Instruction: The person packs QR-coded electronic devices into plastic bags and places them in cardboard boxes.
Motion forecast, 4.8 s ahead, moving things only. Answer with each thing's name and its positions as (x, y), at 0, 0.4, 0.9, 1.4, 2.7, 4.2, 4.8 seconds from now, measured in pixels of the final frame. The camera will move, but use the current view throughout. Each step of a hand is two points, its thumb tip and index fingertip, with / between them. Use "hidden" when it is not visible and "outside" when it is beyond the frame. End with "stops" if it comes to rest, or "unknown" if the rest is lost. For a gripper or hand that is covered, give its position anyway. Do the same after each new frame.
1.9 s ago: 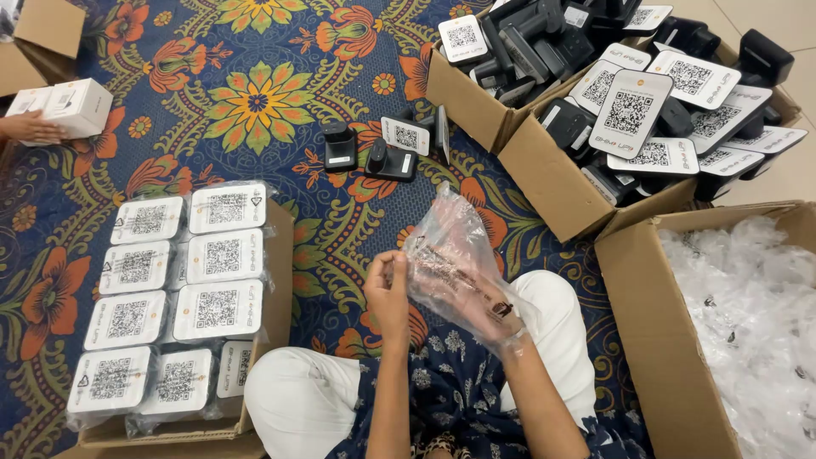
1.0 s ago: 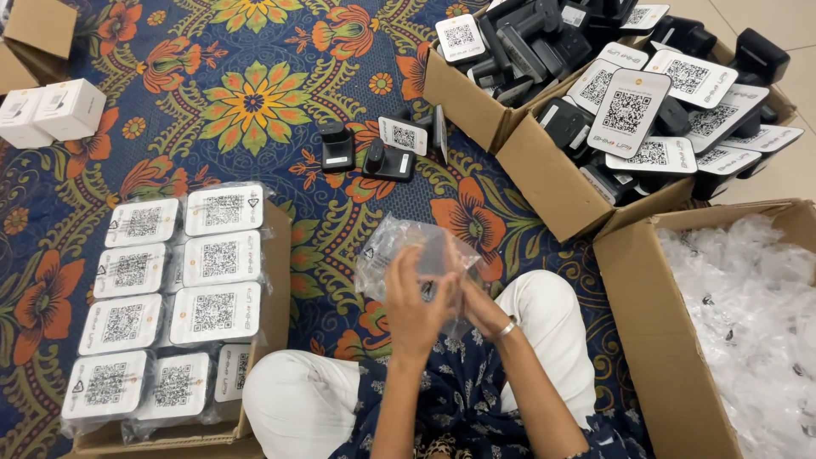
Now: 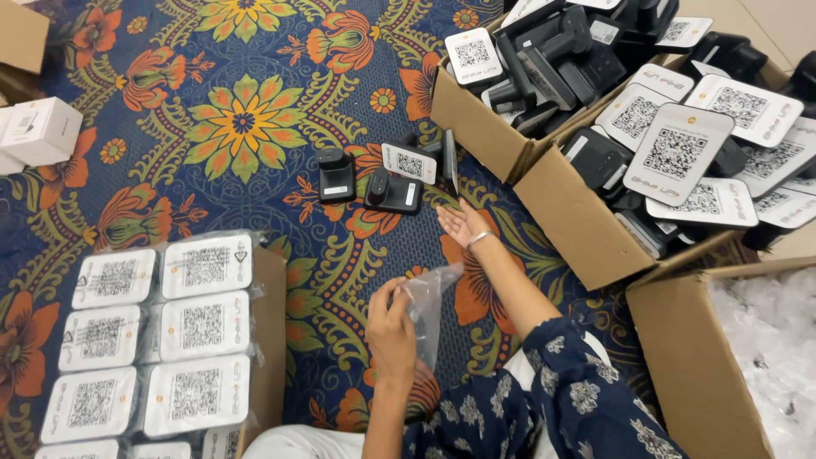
clear plastic bag: (427, 312) (429, 302) (430, 319) (419, 337) (432, 312) (418, 345) (417, 340)
black device with white QR face: (446, 161) (450, 166) (521, 274) (481, 419) (436, 353) (417, 366) (419, 360)
left hand: (401, 302)/(406, 287) (399, 300)/(404, 282) (406, 305)/(411, 283) (404, 333)/(419, 309) (486, 378)/(503, 333) (380, 331)/(380, 323) (367, 333)/(338, 300)
right hand: (461, 197)/(443, 206) (456, 185)/(450, 185) (538, 304)/(519, 303) (520, 367)/(494, 331) (486, 339)/(484, 317) (468, 329)/(462, 322) (465, 308)/(473, 257)

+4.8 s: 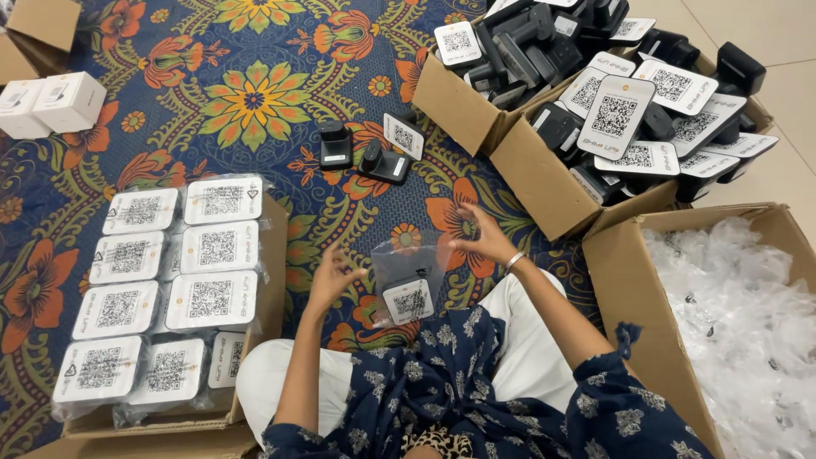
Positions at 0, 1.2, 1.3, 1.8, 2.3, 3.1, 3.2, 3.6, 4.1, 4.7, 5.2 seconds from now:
clear plastic bag: (407, 280) (424, 287) (424, 287) (418, 305) (370, 280) (185, 347) (183, 351) (185, 354) (178, 369) hidden hidden
black device with white QR face: (408, 298) (426, 303) (426, 303) (418, 307) (370, 277) (186, 342) (185, 346) (188, 350) (180, 365) hidden hidden
left hand: (364, 270)/(339, 242) (421, 278)/(413, 268) (427, 285)/(419, 275) (426, 290)/(414, 280) (345, 255)/(348, 253) (160, 339)/(157, 344) (161, 338)/(158, 342) (175, 345)/(165, 354) (198, 325)/(173, 310) (556, 215)/(562, 192) (711, 302)/(725, 289)
right hand: (450, 245)/(459, 205) (420, 270)/(423, 255) (421, 271)/(426, 256) (431, 284)/(425, 282) (385, 280)/(384, 249) (213, 378)/(211, 314) (217, 384)/(209, 318) (229, 387)/(210, 326) (248, 372)/(240, 329) (565, 229)/(569, 215) (720, 313)/(775, 310)

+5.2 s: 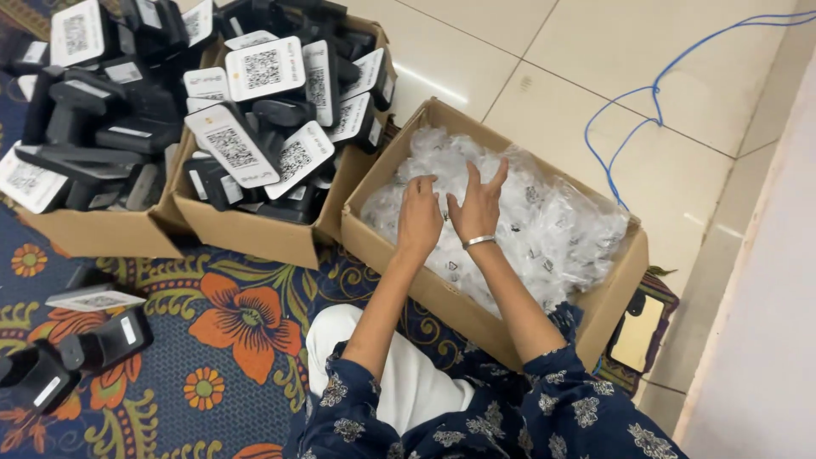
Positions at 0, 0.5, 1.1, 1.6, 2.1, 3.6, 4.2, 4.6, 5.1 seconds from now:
clear plastic bag: hidden (422, 192) (210, 346) (221, 426) (196, 446) (234, 450) outside outside outside
left hand: (435, 195)/(433, 177) (410, 180)/(417, 174) (205, 352)/(166, 360) (170, 449)/(165, 443) (173, 448)/(172, 440) outside outside outside (177, 455)/(174, 447)
right hand: (450, 193)/(471, 161) (432, 201)/(434, 173) (230, 348)/(230, 332) (230, 393)/(232, 392) (216, 437)/(202, 431) outside/(191, 411) outside/(207, 365) (264, 438)/(221, 356) (239, 438)/(193, 400)

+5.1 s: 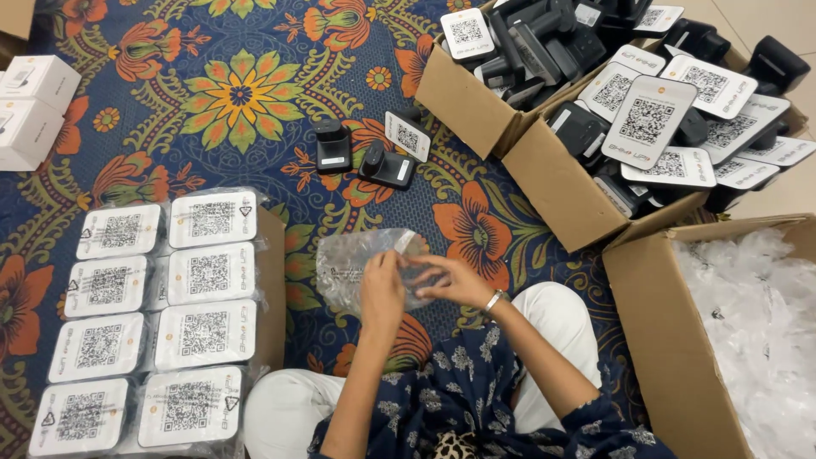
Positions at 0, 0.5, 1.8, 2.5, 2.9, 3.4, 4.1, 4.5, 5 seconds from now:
clear plastic bag: (363, 268) (375, 234) (377, 287) (429, 260) (425, 268) (422, 268) (435, 287) (419, 290) (422, 284)
black device with white QR face: (386, 166) (386, 166) (440, 273) (508, 238) (469, 269) (428, 273) (438, 306) (416, 308) (418, 303)
left hand: (393, 269)/(398, 263) (379, 244)/(378, 227) (370, 288)/(371, 273) (406, 260)/(414, 230) (420, 260)/(431, 229) (469, 307)/(480, 254) (423, 286)/(417, 254) (389, 268)/(416, 265) (368, 221)/(370, 217)
right hand: (424, 299)/(417, 246) (411, 201)/(415, 171) (443, 288)/(455, 273) (555, 226)/(525, 228) (505, 245)/(491, 234) (462, 276)/(464, 253) (430, 270)/(430, 267) (463, 269)/(432, 267) (478, 232)/(477, 224)

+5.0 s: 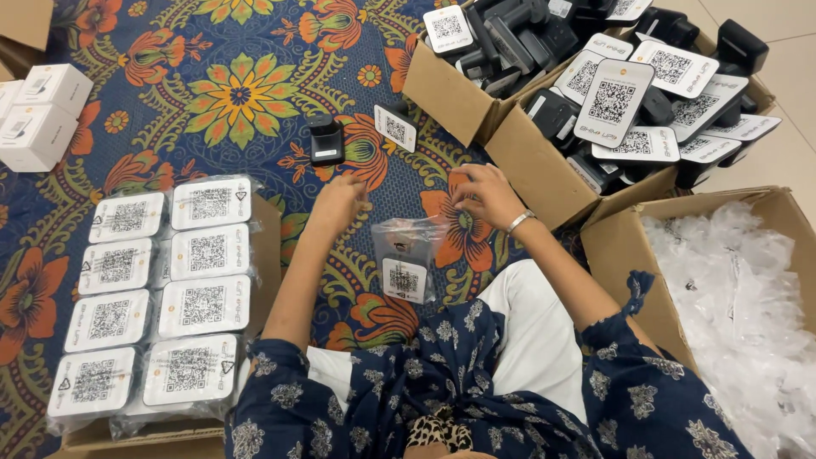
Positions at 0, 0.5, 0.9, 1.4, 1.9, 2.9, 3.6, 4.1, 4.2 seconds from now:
clear plastic bag: (408, 259) (415, 258) (411, 266) (429, 267) (394, 215) (81, 411) (84, 416) (97, 409) (97, 409)
black device with white QR face: (404, 277) (411, 275) (408, 278) (428, 271) (393, 215) (72, 412) (81, 418) (94, 407) (94, 407)
left hand: (358, 202)/(360, 199) (395, 242)/(400, 236) (409, 243)/(414, 249) (425, 262)/(426, 242) (368, 225)/(369, 222) (140, 380)/(140, 380) (146, 386)/(162, 379) (221, 285)/(239, 284) (261, 254)/(278, 258)
right hand: (460, 210)/(458, 203) (430, 257)/(428, 243) (420, 245)/(415, 232) (427, 246)/(426, 236) (414, 220)/(415, 223) (75, 378)/(53, 387) (100, 422)/(65, 426) (185, 287)/(162, 280) (226, 252)/(209, 242)

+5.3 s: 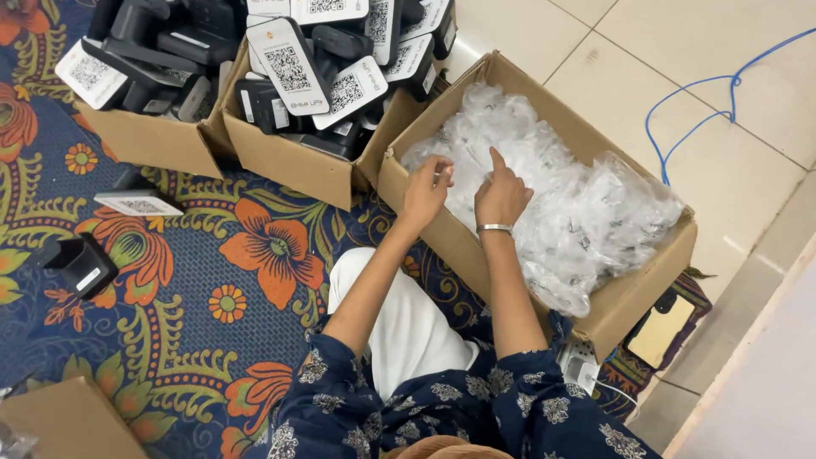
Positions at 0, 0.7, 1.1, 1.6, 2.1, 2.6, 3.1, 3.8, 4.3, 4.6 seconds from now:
clear plastic bag: hidden (159, 256) (171, 345) (146, 365) (181, 339) (244, 329) (226, 361) (176, 380) (175, 343) (139, 368)
left hand: (450, 169)/(449, 163) (159, 266)/(173, 255) (158, 348)/(161, 330) (92, 407)/(102, 390) (156, 364)/(155, 351) (257, 338)/(243, 336) (98, 403)/(144, 356) (60, 418)/(74, 411) (186, 360)/(166, 349) (96, 395)/(89, 381)
right hand: (488, 181)/(493, 151) (217, 276)/(204, 254) (187, 337)/(179, 310) (245, 297)/(253, 330) (224, 329)/(198, 320) (230, 348)/(209, 336) (234, 323)/(180, 343) (234, 382)/(216, 302) (233, 361)/(204, 310) (195, 297)/(191, 297)

